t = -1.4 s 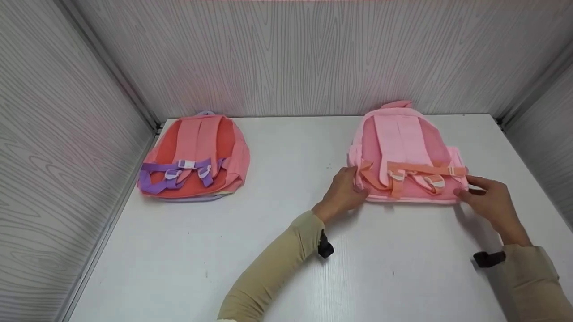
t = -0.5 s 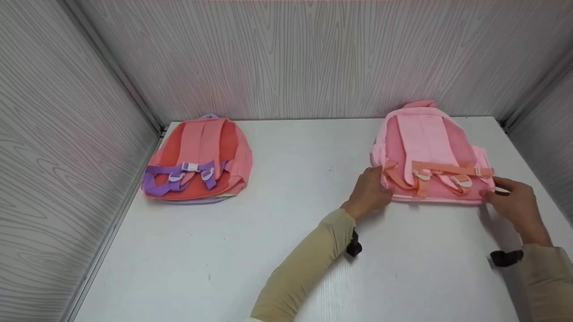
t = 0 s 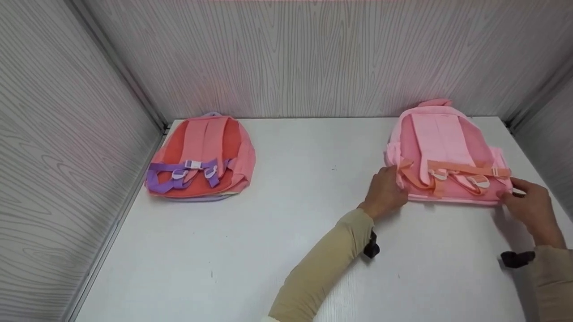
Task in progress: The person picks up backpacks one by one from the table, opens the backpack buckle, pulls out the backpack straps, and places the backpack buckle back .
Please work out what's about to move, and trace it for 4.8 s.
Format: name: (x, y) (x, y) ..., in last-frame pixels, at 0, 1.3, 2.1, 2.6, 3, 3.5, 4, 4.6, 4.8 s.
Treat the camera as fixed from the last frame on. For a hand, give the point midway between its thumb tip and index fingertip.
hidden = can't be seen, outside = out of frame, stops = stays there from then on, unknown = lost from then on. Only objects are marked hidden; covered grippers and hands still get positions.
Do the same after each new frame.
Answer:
left hand: (403, 177) (366, 159) (290, 149) (236, 139) (196, 136) (144, 142) (135, 158) (145, 168) (146, 168)
right hand: (504, 181) (460, 152) (365, 152) (328, 147) (300, 147) (271, 152) (251, 163) (241, 168) (239, 169)

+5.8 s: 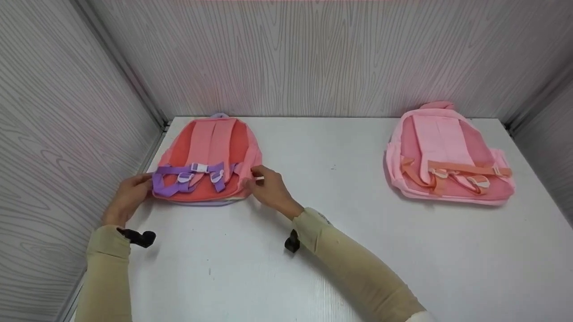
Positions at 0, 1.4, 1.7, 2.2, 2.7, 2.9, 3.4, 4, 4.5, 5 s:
coral backpack with purple straps: (209, 161) (247, 170) (255, 170) (270, 172) (293, 175) (300, 177) (311, 178) (324, 181) (335, 182) (334, 183)
left hand: (154, 171) (194, 181) (202, 181) (219, 185) (242, 190) (249, 191) (260, 192) (273, 195) (283, 196) (279, 182)
right hand: (243, 171) (281, 182) (289, 184) (306, 187) (332, 190) (341, 191) (354, 195) (370, 198) (380, 197) (383, 188)

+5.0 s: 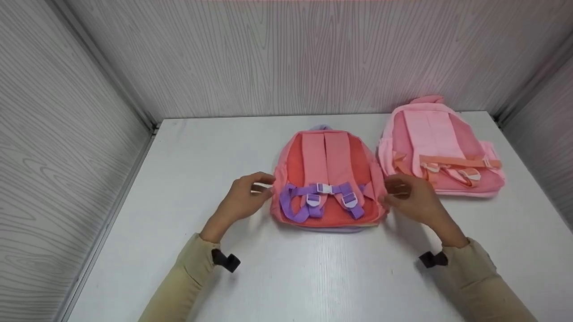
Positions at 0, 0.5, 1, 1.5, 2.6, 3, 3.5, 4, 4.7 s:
left hand: (272, 182) (305, 172) (327, 176) (324, 180) (322, 181) (320, 181) stops
right hand: (377, 184) (365, 168) (337, 174) (324, 185) (323, 185) stops

